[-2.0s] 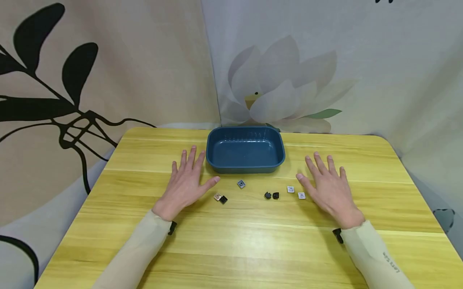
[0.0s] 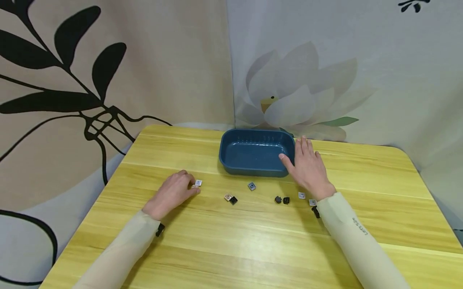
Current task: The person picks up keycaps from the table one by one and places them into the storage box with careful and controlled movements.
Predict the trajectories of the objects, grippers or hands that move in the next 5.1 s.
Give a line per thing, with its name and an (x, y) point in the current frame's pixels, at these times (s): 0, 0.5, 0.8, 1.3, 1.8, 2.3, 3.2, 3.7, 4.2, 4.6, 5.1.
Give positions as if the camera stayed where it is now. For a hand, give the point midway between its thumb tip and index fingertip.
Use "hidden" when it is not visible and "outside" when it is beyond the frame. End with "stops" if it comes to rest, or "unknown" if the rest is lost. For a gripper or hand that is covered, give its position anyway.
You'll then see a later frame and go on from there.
beige keycap: hidden (192, 180) (201, 168) (239, 153) hidden hidden (256, 160) stops
left hand: (192, 188) (190, 181) (202, 169) (237, 153) (255, 154) (254, 156) (215, 149) (207, 168) (204, 179) (200, 184) (197, 185)
right hand: (286, 147) (284, 152) (287, 153) (289, 156) unknown

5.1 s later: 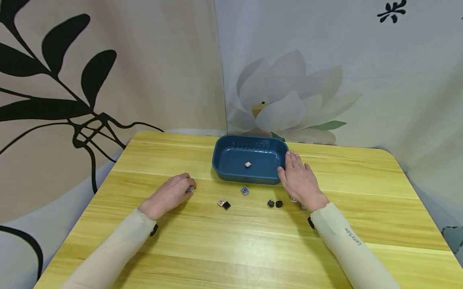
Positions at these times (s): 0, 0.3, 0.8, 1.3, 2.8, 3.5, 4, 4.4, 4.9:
white keycap: (191, 189) (191, 188) (199, 182) (218, 167) hidden hidden (237, 166) stops
left hand: (189, 190) (190, 189) (199, 183) (217, 168) (237, 160) (237, 157) (230, 155) (222, 169) (225, 196)

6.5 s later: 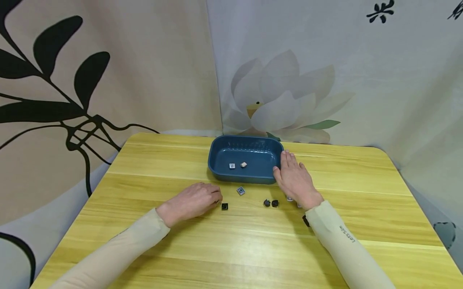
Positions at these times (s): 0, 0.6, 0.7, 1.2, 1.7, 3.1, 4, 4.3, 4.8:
beige keycap: (219, 201) (221, 183) (222, 180) (225, 168) (232, 162) hidden hidden (238, 169) (238, 169)
left hand: (214, 201) (218, 185) (219, 181) (223, 170) (231, 165) (240, 166) (238, 181) (239, 193) (236, 209)

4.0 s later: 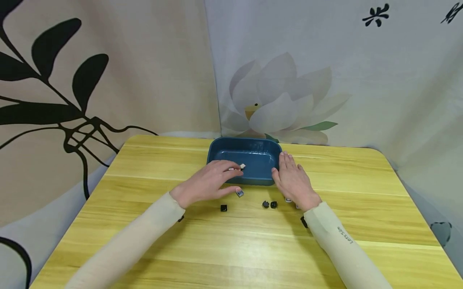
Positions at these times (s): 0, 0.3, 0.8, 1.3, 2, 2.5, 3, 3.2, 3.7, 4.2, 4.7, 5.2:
black keycap: (224, 208) (224, 208) (224, 208) hidden hidden (227, 205) (229, 181) (229, 172) (232, 159) (238, 156) (238, 159) (237, 161)
left hand: (237, 183) (238, 194) (235, 211) (230, 215) (220, 211) (222, 205) (226, 183) (226, 175) (230, 161) (236, 159) (237, 161) (236, 163)

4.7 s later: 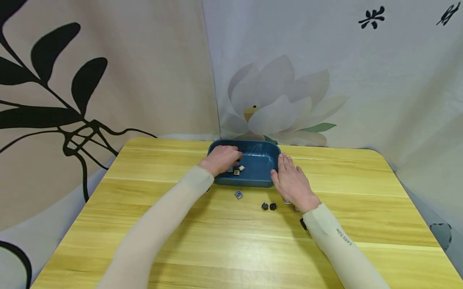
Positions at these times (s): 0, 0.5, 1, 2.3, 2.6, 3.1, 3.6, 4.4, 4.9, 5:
left hand: (235, 163) (235, 164) (228, 152) (214, 159) unknown

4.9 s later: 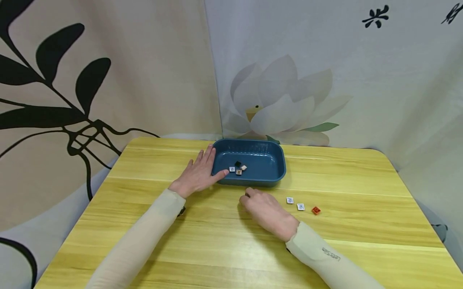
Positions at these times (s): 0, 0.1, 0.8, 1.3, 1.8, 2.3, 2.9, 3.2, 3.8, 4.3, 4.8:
gray keycap: hidden hidden (262, 179) (267, 167) (260, 163) (257, 170) (257, 174) stops
right hand: (241, 205) (240, 204) (255, 180) (259, 168) (252, 164) (250, 169) (256, 161) (266, 159) (282, 172) (295, 190) (300, 203)

